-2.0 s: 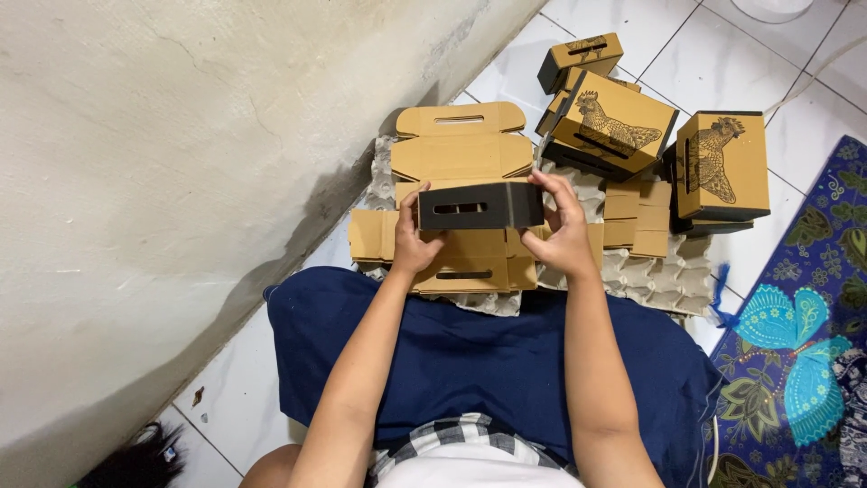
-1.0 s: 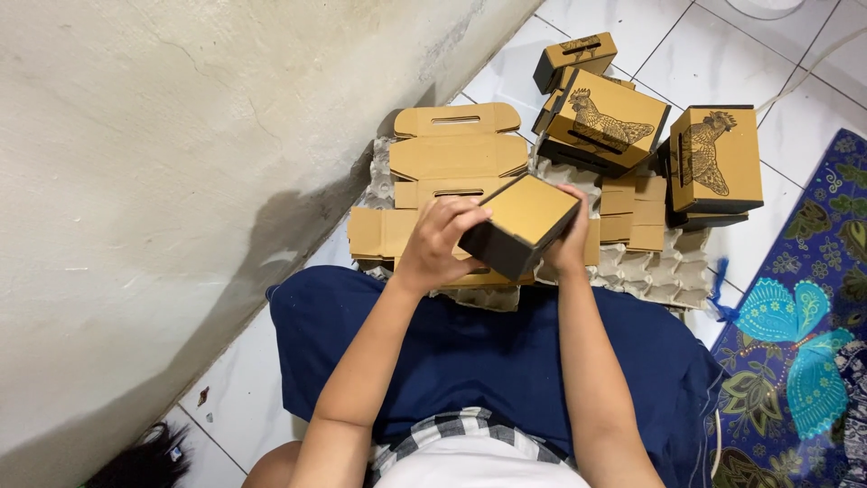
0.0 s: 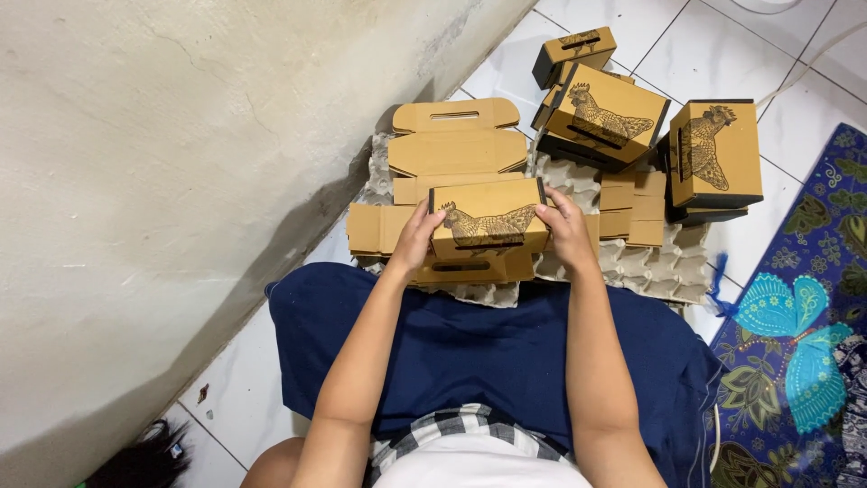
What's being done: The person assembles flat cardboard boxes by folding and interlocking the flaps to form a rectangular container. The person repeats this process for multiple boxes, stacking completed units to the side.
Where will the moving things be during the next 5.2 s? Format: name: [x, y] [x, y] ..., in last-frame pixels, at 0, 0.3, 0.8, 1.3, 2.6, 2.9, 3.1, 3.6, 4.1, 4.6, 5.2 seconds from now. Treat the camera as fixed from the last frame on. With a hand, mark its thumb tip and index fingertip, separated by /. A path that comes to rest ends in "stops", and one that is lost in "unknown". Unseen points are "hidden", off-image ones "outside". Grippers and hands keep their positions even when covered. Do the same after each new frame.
assembled cardboard box with chicken print: [488, 217] [483, 221] [546, 164] [640, 98] [630, 92] stops
flat die-cut cardboard box blank: [457, 180] [457, 180] [457, 180] [457, 180] [457, 180] [460, 194] [461, 197] [463, 197] [461, 197] [468, 195] [472, 209]
left hand: [442, 211]/[432, 197] [433, 201]/[439, 206] [454, 206]/[453, 194] [472, 235]/[455, 207] [480, 278]/[469, 229] [452, 290]/[453, 247] [457, 252]/[450, 249] [469, 250]/[444, 229] [420, 256]/[412, 227] [404, 260]/[414, 239] [417, 216]/[402, 203]
right hand: [538, 205]/[532, 186] [537, 199]/[532, 197] [592, 180]/[603, 172] [696, 112]/[695, 117] [507, 249]/[518, 227] [506, 286]/[504, 258] [506, 252]/[507, 253] [465, 255]/[503, 228] [501, 254]/[523, 219] [535, 271]/[542, 259] [523, 204]/[547, 195]

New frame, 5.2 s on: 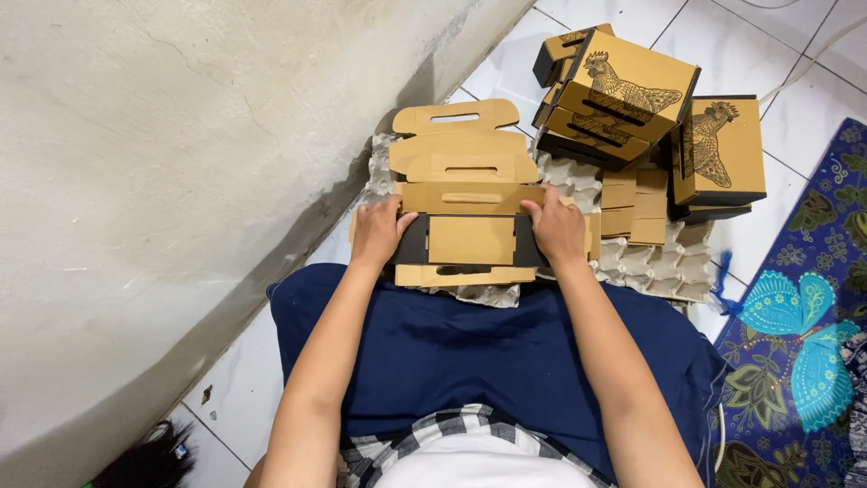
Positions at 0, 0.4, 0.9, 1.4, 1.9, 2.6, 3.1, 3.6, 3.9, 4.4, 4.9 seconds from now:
flat die-cut cardboard box blank: [470, 206] [474, 203] [475, 205] [474, 204] [473, 199] [471, 220] [472, 218] [473, 242] [474, 243] stops
left hand: [416, 214]/[401, 202] [470, 228]/[463, 201] [474, 239]/[472, 206] [441, 254]/[393, 190] [440, 259]/[408, 181] [399, 285]/[412, 234] [445, 245]/[411, 204] [397, 225]/[427, 219] [428, 222]/[434, 219] [448, 229]/[449, 203] [445, 254]/[436, 209]
right hand: [522, 201]/[546, 192] [518, 201]/[542, 200] [450, 229]/[481, 193] [485, 225]/[537, 196] [525, 244]/[542, 210] [565, 284]/[552, 239] [517, 178]/[534, 142] [542, 211]/[524, 212] [527, 225]/[523, 221] [459, 237]/[477, 200] [498, 247]/[501, 194]

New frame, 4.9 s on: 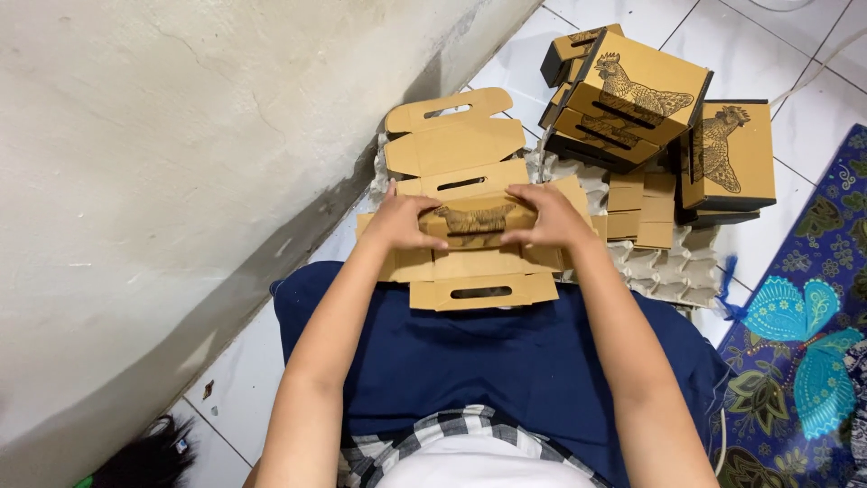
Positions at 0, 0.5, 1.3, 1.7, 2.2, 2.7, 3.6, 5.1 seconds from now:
flat die-cut cardboard box blank: [477, 247] [473, 242] [470, 242] [471, 245] [477, 238] [479, 214] [443, 199] [440, 211]
left hand: [449, 250]/[441, 205] [439, 190]/[413, 172] [419, 198]/[417, 177] [433, 204]/[453, 185] [443, 199]/[424, 177] [387, 147]/[390, 139] [499, 257]/[493, 216] [503, 242]/[514, 216]
right hand: [503, 244]/[507, 191] [498, 190]/[516, 171] [476, 194]/[501, 170] [449, 214]/[465, 180] [520, 188]/[551, 174] [601, 210]/[624, 183] [537, 202]/[547, 178] [526, 242]/[523, 211]

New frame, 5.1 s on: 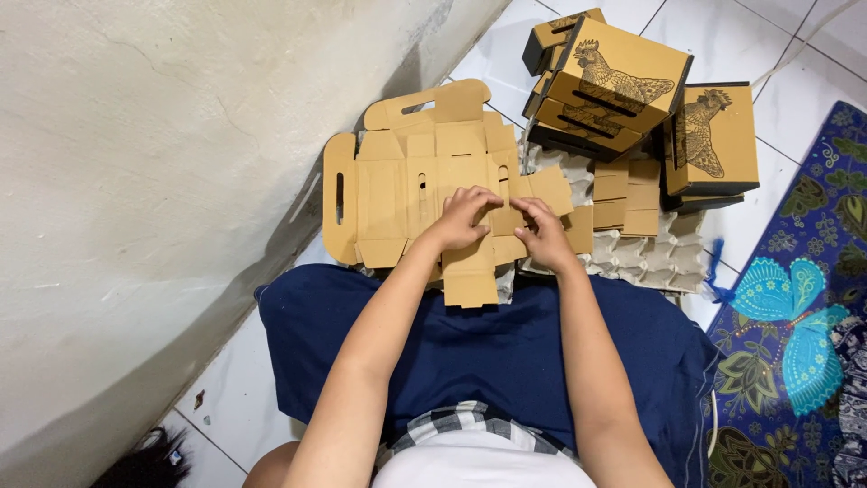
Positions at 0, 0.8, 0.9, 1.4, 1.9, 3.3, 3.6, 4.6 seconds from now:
left hand: [490, 231]/[500, 205] [473, 204]/[477, 180] [472, 205]/[476, 181] [472, 204]/[474, 181] [470, 205]/[467, 179] [470, 197]/[469, 173] [464, 191]/[467, 169] [450, 253]/[439, 206]
right hand: [513, 230]/[509, 200] [493, 245]/[503, 210] [494, 203]/[499, 181] [497, 133]/[489, 144] [471, 170]/[493, 162] [501, 254]/[473, 232] [499, 285]/[478, 247] [479, 241]/[485, 232]

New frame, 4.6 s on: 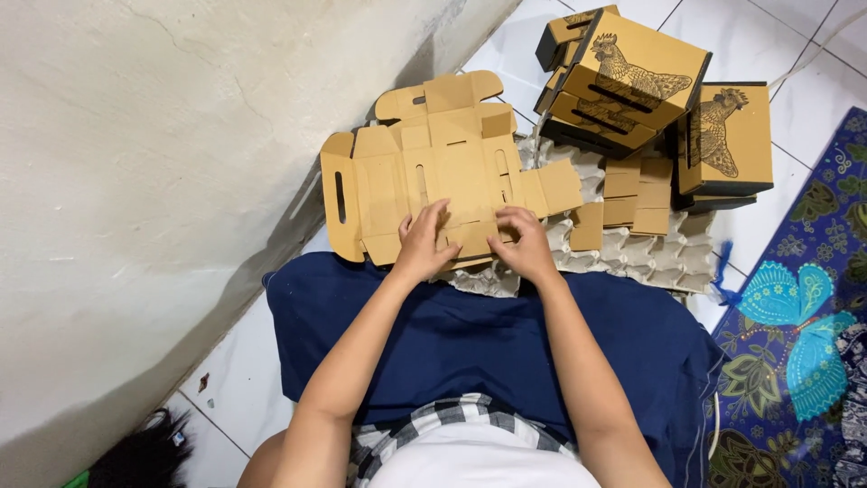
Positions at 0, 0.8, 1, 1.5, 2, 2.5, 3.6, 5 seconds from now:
left hand: [458, 249]/[449, 202] [459, 280]/[457, 229] [465, 277]/[457, 222] [453, 218]/[433, 185] [455, 224]/[446, 207] [446, 233]/[443, 204] [449, 186]/[436, 163] [440, 204]/[438, 161]
right hand: [487, 239]/[494, 229] [494, 271]/[493, 222] [490, 264]/[492, 239] [485, 179]/[494, 180] [461, 231]/[483, 182] [489, 224]/[487, 181] [470, 183]/[474, 164] [460, 176]/[441, 162]

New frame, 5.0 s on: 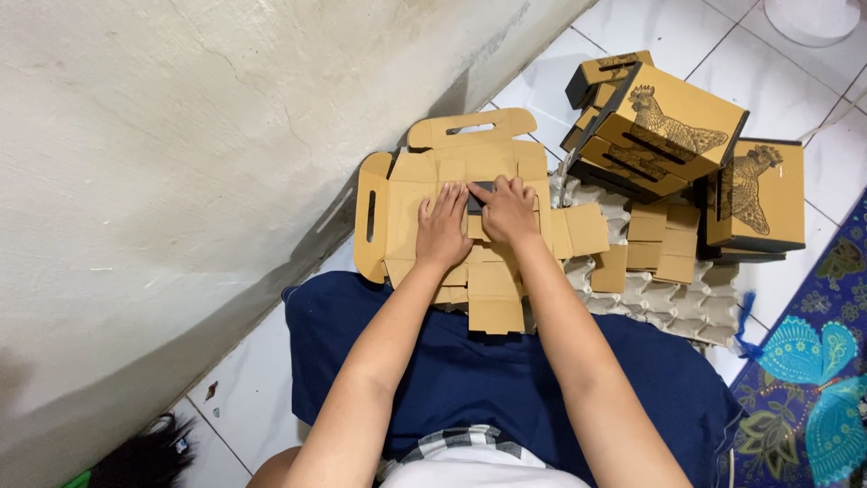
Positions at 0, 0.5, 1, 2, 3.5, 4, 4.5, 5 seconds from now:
left hand: [466, 234]/[467, 190] [467, 240]/[468, 193] [485, 234]/[468, 193] [485, 229]/[465, 196] [464, 236]/[434, 186] [468, 236]/[430, 188] [471, 276]/[457, 201] [447, 256]/[449, 230]
right hand: [488, 206]/[469, 191] [510, 205]/[523, 193] [516, 193]/[501, 172] [498, 184]/[509, 164] [449, 219]/[443, 196] [455, 218]/[468, 196] [470, 234]/[494, 198] [450, 262]/[467, 237]

